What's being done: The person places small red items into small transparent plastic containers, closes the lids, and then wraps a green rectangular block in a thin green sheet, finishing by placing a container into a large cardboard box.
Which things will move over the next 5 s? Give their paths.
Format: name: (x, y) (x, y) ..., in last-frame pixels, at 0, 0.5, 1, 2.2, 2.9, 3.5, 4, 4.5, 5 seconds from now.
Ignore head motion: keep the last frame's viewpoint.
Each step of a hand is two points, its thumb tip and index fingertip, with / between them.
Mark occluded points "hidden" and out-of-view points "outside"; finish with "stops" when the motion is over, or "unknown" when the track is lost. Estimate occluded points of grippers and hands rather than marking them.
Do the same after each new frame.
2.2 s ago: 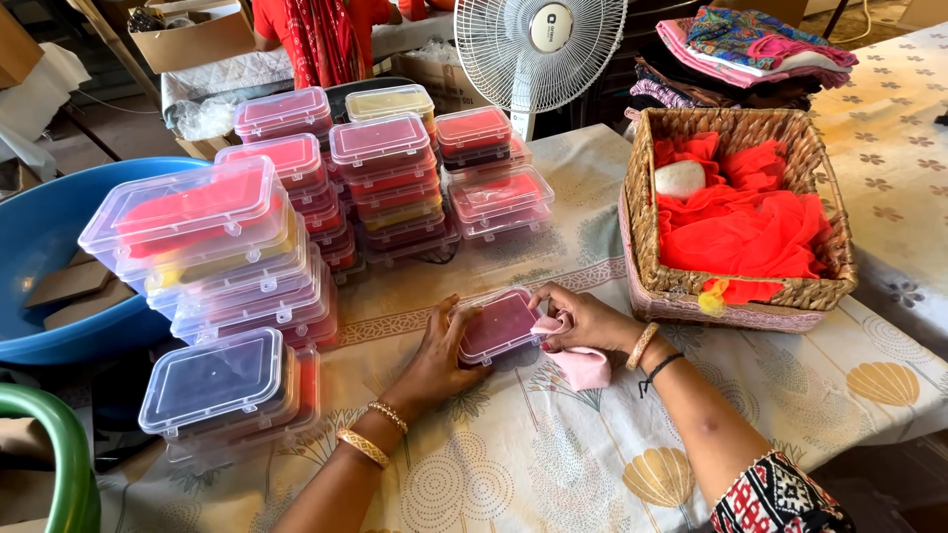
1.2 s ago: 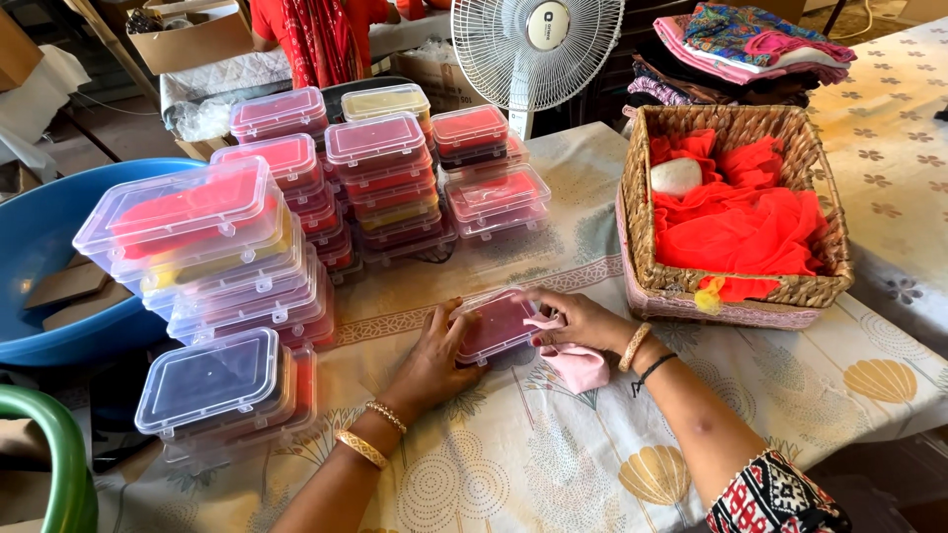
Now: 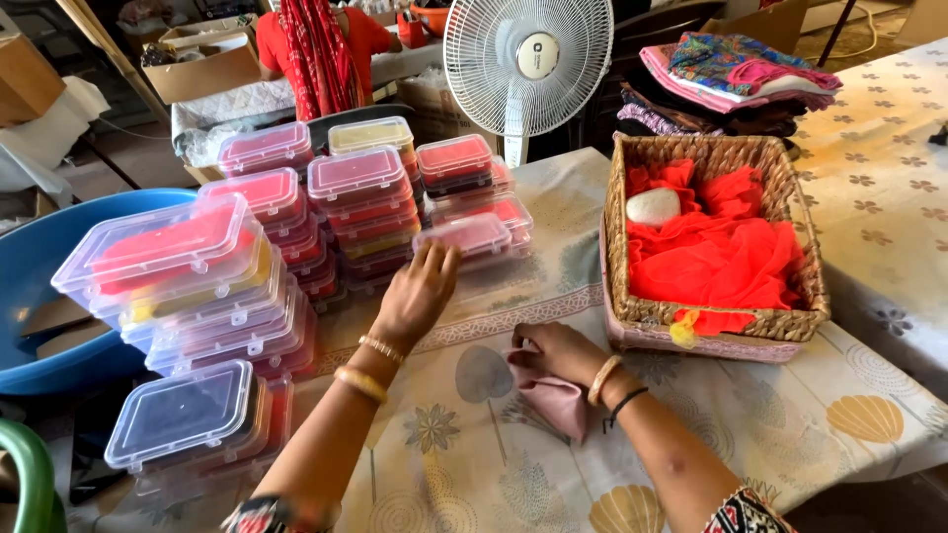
small clear plastic container with dark red contents: (464, 238) (462, 205) stops
small pink cloth: (550, 395) (547, 395) (546, 394) (530, 362) (519, 397) (540, 328) (511, 358) (457, 415) (465, 380)
flat brown rectangular wallet: hidden hidden hidden hidden outside (467, 382) (462, 373) (473, 366) (478, 360)
left hand: (449, 271)/(449, 249) (450, 229)/(456, 212) (476, 237)/(474, 230) outside outside (438, 400)/(430, 385) (467, 408)/(438, 352) (460, 419)/(418, 328) (460, 417)/(415, 324)
right hand: (511, 358)/(520, 346) (509, 361)/(518, 348) (509, 359)/(519, 347) (531, 327)/(532, 300) (513, 361)/(507, 342) (571, 302)/(565, 298) (529, 339)/(523, 329) (439, 394)/(435, 386) (436, 378)/(425, 353)

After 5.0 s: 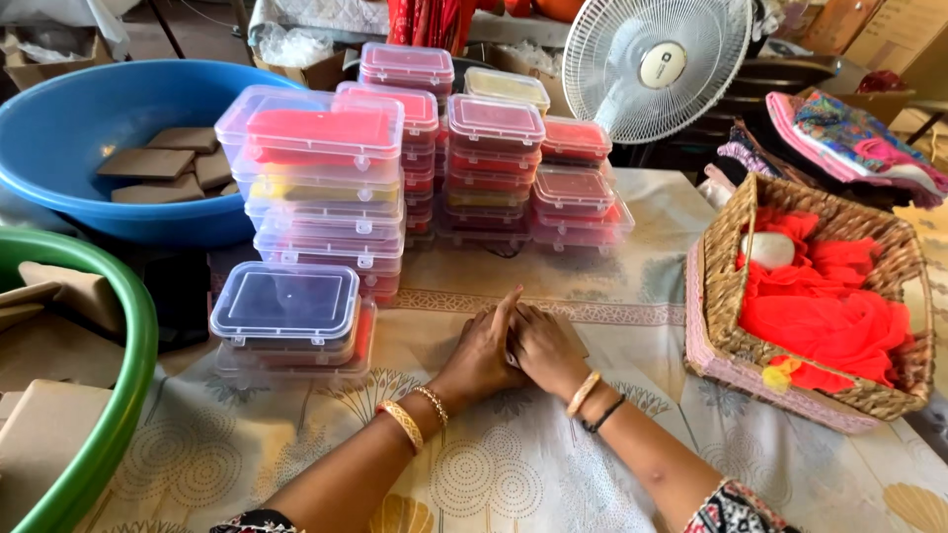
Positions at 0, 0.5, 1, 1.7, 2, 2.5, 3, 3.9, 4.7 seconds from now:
small pink cloth: (535, 352) (548, 324) (542, 320) hidden hidden hidden (498, 301) hidden (561, 329)
flat brown rectangular wallet: (569, 338) (533, 339) (538, 342) (530, 349) (543, 343) (555, 346) (546, 298) (531, 336) (538, 311)
left hand: (533, 385)/(516, 284) (542, 379)/(519, 286) (536, 377)/(527, 288) (542, 382)/(527, 281) (540, 371)/(537, 302) (526, 348)/(534, 335) (502, 312)/(502, 300) (523, 329)/(518, 316) (545, 347)/(520, 288)
right hand: (506, 342)/(503, 316) (543, 312)/(544, 309) (537, 297)/(545, 328) (522, 316)/(520, 310) (532, 309)/(526, 306) (534, 311)/(531, 317) (506, 309)/(495, 298) (546, 292)/(546, 300) (559, 279)/(564, 283)

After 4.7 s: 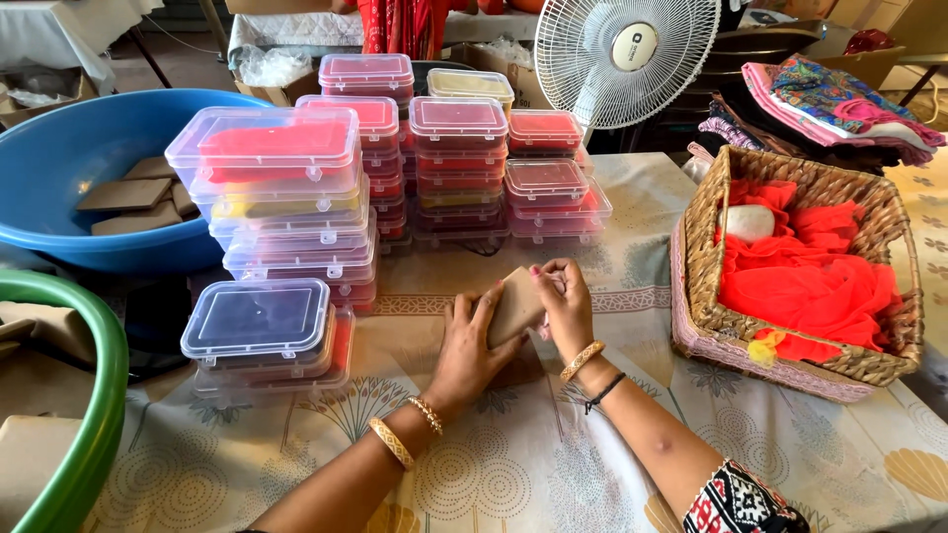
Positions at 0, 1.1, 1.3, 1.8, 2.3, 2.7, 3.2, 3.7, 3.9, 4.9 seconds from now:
small pink cloth: (542, 323) (474, 280) (485, 279) (525, 291) (555, 283) (511, 345) (493, 338) (482, 363) (503, 382) (533, 343)
flat brown rectangular wallet: (515, 306) (509, 286) (524, 289) (522, 342) (477, 309) (465, 304) stops
flat brown rectangular wallet: (515, 367) (515, 367) (515, 367) (515, 367) (515, 367) (503, 370) (493, 364) (484, 368) (486, 360) (509, 342)
left hand: (525, 342)/(497, 284) (439, 279)/(498, 298) (448, 281)/(494, 308) (503, 316)/(496, 340) (469, 311)/(441, 293) (488, 408)/(476, 336) (473, 406)/(472, 339) (473, 408)/(473, 337) (473, 407)/(473, 339) (478, 399)/(477, 335)
right hand: (536, 272)/(542, 275) (470, 354)/(461, 297) (473, 348)/(463, 297) (525, 287)/(523, 289) (556, 268)/(572, 261) (524, 348)/(516, 326) (507, 342)/(495, 339) (480, 346)/(472, 336) (494, 380)/(493, 376) (530, 345)/(528, 346)

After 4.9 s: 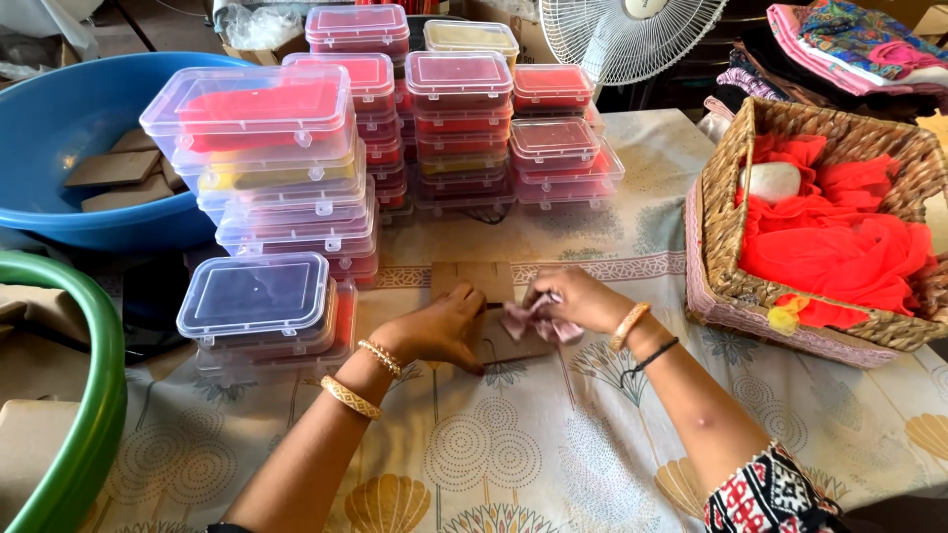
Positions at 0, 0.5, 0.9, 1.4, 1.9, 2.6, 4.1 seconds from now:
small pink cloth: (538, 318) (530, 253) (515, 277) (494, 295) (512, 268) (517, 277) (518, 278)
flat brown rectangular wallet: (472, 281) (472, 281) (472, 281) (472, 281) (473, 282) (473, 283) (483, 300)
flat brown rectangular wallet: (508, 338) (500, 307) (497, 312) (482, 332) (487, 312) (480, 295) (490, 308)
left hand: (481, 377)/(480, 310) (478, 296)/(475, 301) (484, 299)/(479, 294) (468, 298)/(474, 296) (458, 274)/(463, 278) (467, 295)/(444, 256) (497, 314)/(494, 290)
right hand: (535, 320)/(532, 321) (539, 262)/(541, 249) (505, 284)/(506, 277) (498, 300)/(482, 290) (530, 284)/(527, 265) (531, 272)/(519, 256) (530, 286)/(516, 266)

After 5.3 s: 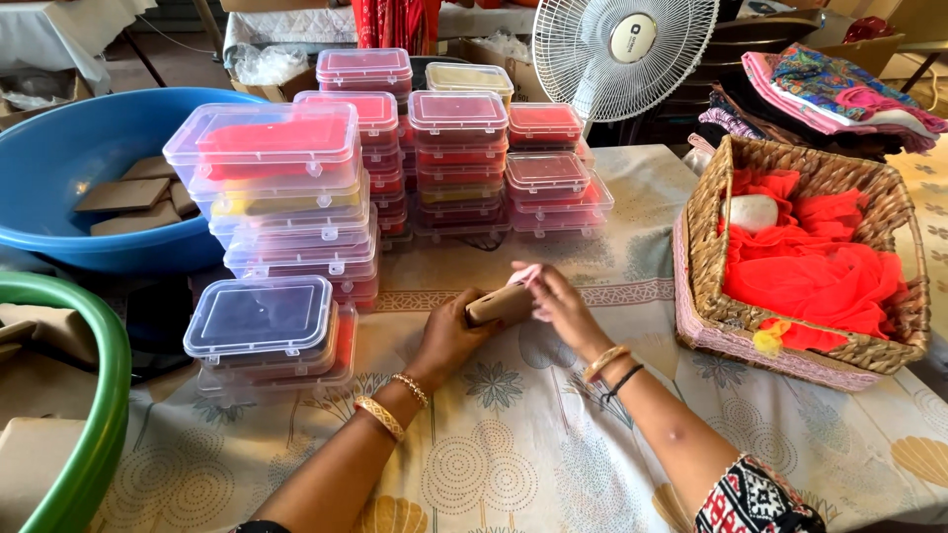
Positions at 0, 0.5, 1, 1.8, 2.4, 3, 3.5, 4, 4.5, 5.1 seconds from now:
small pink cloth: (524, 277) (544, 285) (535, 277) (514, 294) (471, 311) (470, 306) (545, 290) (545, 307) (541, 297) (526, 299)
flat brown rectangular wallet: (496, 299) (507, 300) (528, 325) (493, 303) hidden hidden (510, 310) (514, 343) hidden hidden
flat brown rectangular wallet: (501, 308) (514, 319) (518, 316) (498, 310) (519, 296) (519, 296) (511, 320) (510, 330) (504, 313) (506, 316)
left hand: (500, 325)/(492, 298) (507, 322)/(498, 298) (527, 365)/(501, 291) (497, 320)/(489, 297) (490, 333)/(485, 321) (488, 332)/(487, 319) (489, 338)/(497, 312) (499, 377)/(497, 305) (499, 342)/(496, 278) (491, 325)/(491, 292)
right hand: (538, 277)/(519, 272) (543, 270)/(533, 290) (537, 282)/(541, 291) (511, 312)/(500, 297) (483, 328)/(464, 320) (486, 320)/(462, 309) (548, 288)/(534, 277) (528, 317)/(529, 294) (529, 310)/(525, 283) (526, 313)/(510, 289)

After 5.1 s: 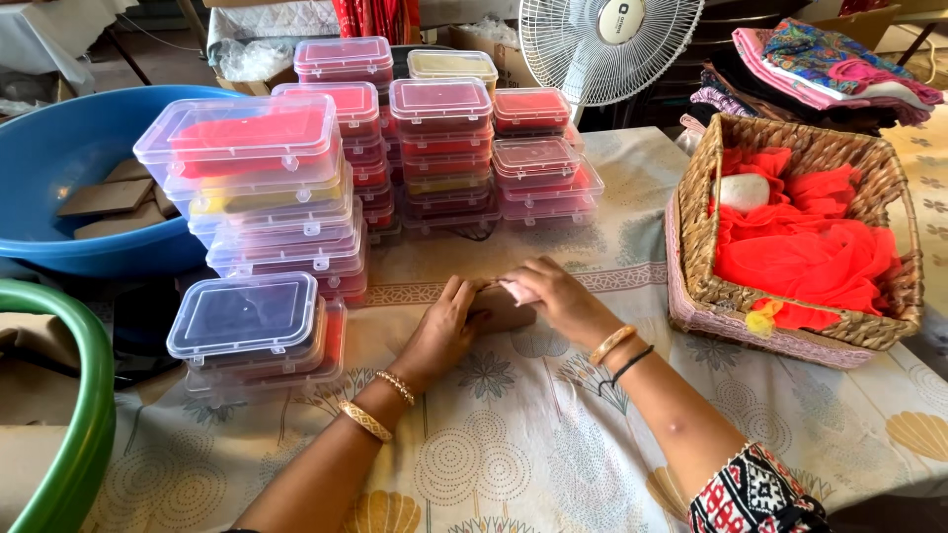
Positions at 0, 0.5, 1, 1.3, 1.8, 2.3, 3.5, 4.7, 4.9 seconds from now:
small pink cloth: (520, 290) (552, 276) (563, 277) (599, 293) (704, 304) (694, 287) (717, 285) stops
left hand: (486, 317)/(484, 284) (472, 301)/(462, 279) (487, 326)/(458, 272) (484, 323)/(462, 270) (483, 322)/(464, 273) (482, 320)/(465, 277) (481, 322)/(465, 283) stops
right hand: (521, 305)/(504, 281) (548, 284)/(544, 275) (558, 281)/(562, 261) (629, 239)/(628, 239) (713, 261)/(728, 263) (684, 262)/(708, 275) (849, 217)/(825, 215) (827, 158)/(831, 159) (771, 202)/(763, 192)

